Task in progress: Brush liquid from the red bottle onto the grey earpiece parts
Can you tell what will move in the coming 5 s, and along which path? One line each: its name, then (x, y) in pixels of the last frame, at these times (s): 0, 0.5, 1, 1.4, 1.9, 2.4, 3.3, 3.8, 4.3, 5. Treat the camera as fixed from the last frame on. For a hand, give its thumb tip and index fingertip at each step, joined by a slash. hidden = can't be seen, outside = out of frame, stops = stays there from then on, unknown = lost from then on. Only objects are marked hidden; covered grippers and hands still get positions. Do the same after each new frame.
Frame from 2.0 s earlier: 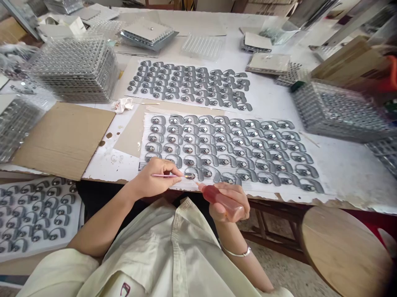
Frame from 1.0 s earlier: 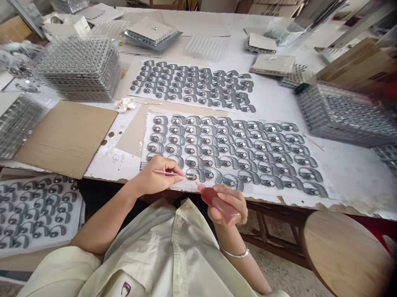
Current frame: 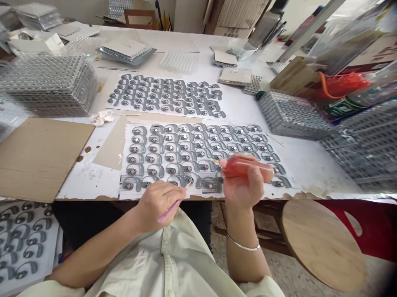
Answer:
red squeeze bottle: (246, 169) (223, 171) (210, 172) (210, 172) (213, 173) (213, 176) (225, 197) (219, 195) stops
thin pink-handled brush: (173, 205) (180, 206) (181, 207) (180, 207) (180, 207) (180, 207) (177, 204) stops
right hand: (250, 167)/(243, 160) (220, 170)/(215, 164) (199, 170)/(201, 173) (198, 170)/(202, 171) (200, 170)/(204, 172) (201, 174)/(207, 174) (215, 194)/(223, 187) (207, 190)/(215, 185) (206, 190)/(214, 185) (210, 193)/(217, 188)

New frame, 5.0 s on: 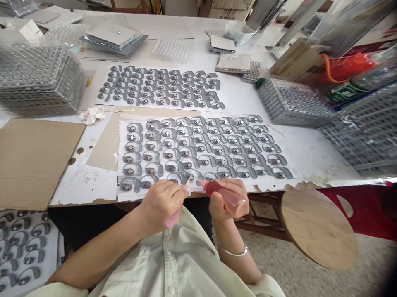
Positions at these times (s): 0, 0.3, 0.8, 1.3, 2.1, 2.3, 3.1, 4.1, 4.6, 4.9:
red squeeze bottle: (224, 195) (221, 199) (219, 201) (223, 201) (224, 201) (224, 201) (223, 199) (216, 204) (251, 168) (233, 147)
thin pink-handled brush: (178, 204) (178, 203) (177, 203) (176, 199) (173, 192) (173, 190) (170, 181) (169, 180) (169, 179) (175, 182)
left hand: (180, 197)/(191, 196) (181, 197)/(190, 196) (179, 196)/(187, 197) (181, 192)/(185, 195) (179, 189)/(184, 193) (180, 188)/(184, 191) (178, 182)/(181, 183) (178, 181)/(181, 182) (180, 182)/(182, 183) (180, 176)/(187, 178)
right hand: (212, 191)/(220, 185) (206, 194)/(217, 186) (203, 195)/(213, 189) (210, 195)/(217, 189) (211, 196)/(218, 190) (211, 195)/(218, 189) (211, 195)/(216, 190) (201, 202)/(210, 191) (257, 161)/(244, 162) (231, 143)/(226, 139)

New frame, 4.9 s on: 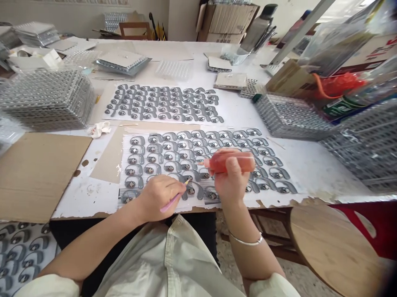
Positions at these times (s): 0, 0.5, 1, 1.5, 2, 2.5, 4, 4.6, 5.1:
red squeeze bottle: (230, 163) (212, 174) (207, 175) (208, 175) (211, 173) (212, 173) (216, 178) stops
thin pink-handled brush: (175, 196) (179, 203) (178, 203) (177, 203) (177, 201) (177, 200) (176, 199) (173, 178) (171, 175)
left hand: (180, 190)/(186, 192) (184, 195)/(184, 197) (183, 195)/(182, 199) (181, 195)/(182, 198) (181, 194)/(183, 197) (182, 193)/(182, 197) (181, 192)/(185, 195) (180, 180)/(182, 183) (179, 179)/(180, 182)
right hand: (228, 159)/(224, 154) (200, 171)/(204, 171) (194, 170)/(201, 171) (195, 170)/(202, 171) (197, 168)/(204, 170) (199, 167)/(205, 173) (202, 169)/(209, 175) (201, 171)/(208, 176) (202, 172)/(207, 177)

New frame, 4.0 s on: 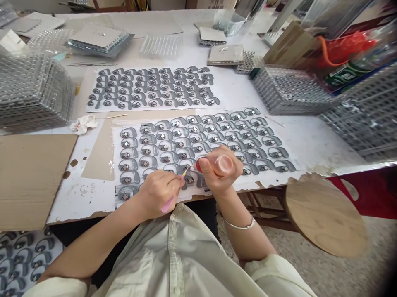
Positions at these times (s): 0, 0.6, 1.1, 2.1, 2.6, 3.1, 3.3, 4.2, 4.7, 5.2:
red squeeze bottle: (215, 166) (215, 167) (215, 167) (213, 170) (211, 171) (210, 170) (242, 146) (212, 139) (198, 143) (198, 144)
thin pink-handled brush: (175, 191) (169, 170) (167, 167) (165, 164) (165, 163) (164, 163) (166, 162) (170, 174) (173, 176) (173, 177)
left hand: (179, 183)/(183, 186) (177, 171)/(179, 174) (176, 171)/(177, 173) (174, 170)/(176, 169) (175, 169)/(176, 168) (175, 170)/(176, 169) (177, 167)/(177, 166) (177, 168)/(174, 172) stops
right hand: (199, 157)/(207, 164) (198, 160)/(206, 164) (199, 161)/(205, 165) (197, 164)/(204, 166) (195, 166)/(200, 168) (198, 165)/(202, 167) (257, 133)/(235, 142) (201, 136)/(203, 136) (185, 143)/(192, 145) (184, 143)/(191, 145)

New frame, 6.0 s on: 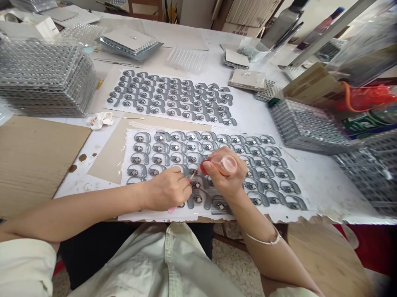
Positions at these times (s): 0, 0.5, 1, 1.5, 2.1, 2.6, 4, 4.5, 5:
red squeeze bottle: (220, 165) (220, 166) (220, 166) (210, 170) (251, 179) (248, 182) (227, 187) stops
thin pink-handled brush: (182, 192) (182, 192) (180, 192) (176, 197) (181, 191) (181, 189) (179, 187) stops
left hand: (191, 186)/(182, 191) (190, 185)/(184, 190) (192, 185)/(183, 189) (184, 185)/(191, 190) (190, 184)/(196, 191) (189, 183)/(193, 189) (185, 182)/(184, 186) (185, 181)/(187, 185) (182, 181)/(185, 185)
right hand: (204, 161)/(211, 165) (204, 162)/(211, 167) (204, 162)/(213, 169) (194, 170)/(207, 166) (242, 177)/(249, 169) (242, 183)/(248, 173) (214, 178)/(222, 177) stops

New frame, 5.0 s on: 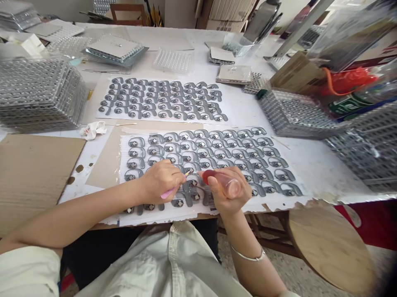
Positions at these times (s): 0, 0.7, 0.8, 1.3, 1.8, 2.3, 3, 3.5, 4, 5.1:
red squeeze bottle: (221, 182) (221, 183) (221, 183) (220, 183) (219, 183) (218, 183) (226, 177) (249, 123) (216, 147) (207, 150)
thin pink-handled brush: (176, 185) (175, 183) (175, 182) (174, 181) (174, 181) (174, 180) (174, 181) (179, 173) (178, 175) (178, 176)
left hand: (178, 181)/(182, 185) (178, 180)/(181, 184) (178, 180)/(181, 184) (177, 179)/(181, 183) (178, 179)/(182, 182) (177, 179)/(182, 182) (178, 179)/(182, 182) (184, 167)/(184, 170) (184, 170)/(178, 175) (182, 171)/(178, 175)
right hand: (209, 176)/(216, 174) (209, 177)/(215, 175) (209, 177)/(215, 175) (208, 177)/(213, 176) (208, 178)/(213, 175) (206, 178)/(212, 175) (221, 173)/(223, 169) (249, 115)/(238, 120) (203, 143)/(207, 146) (193, 148)/(199, 151)

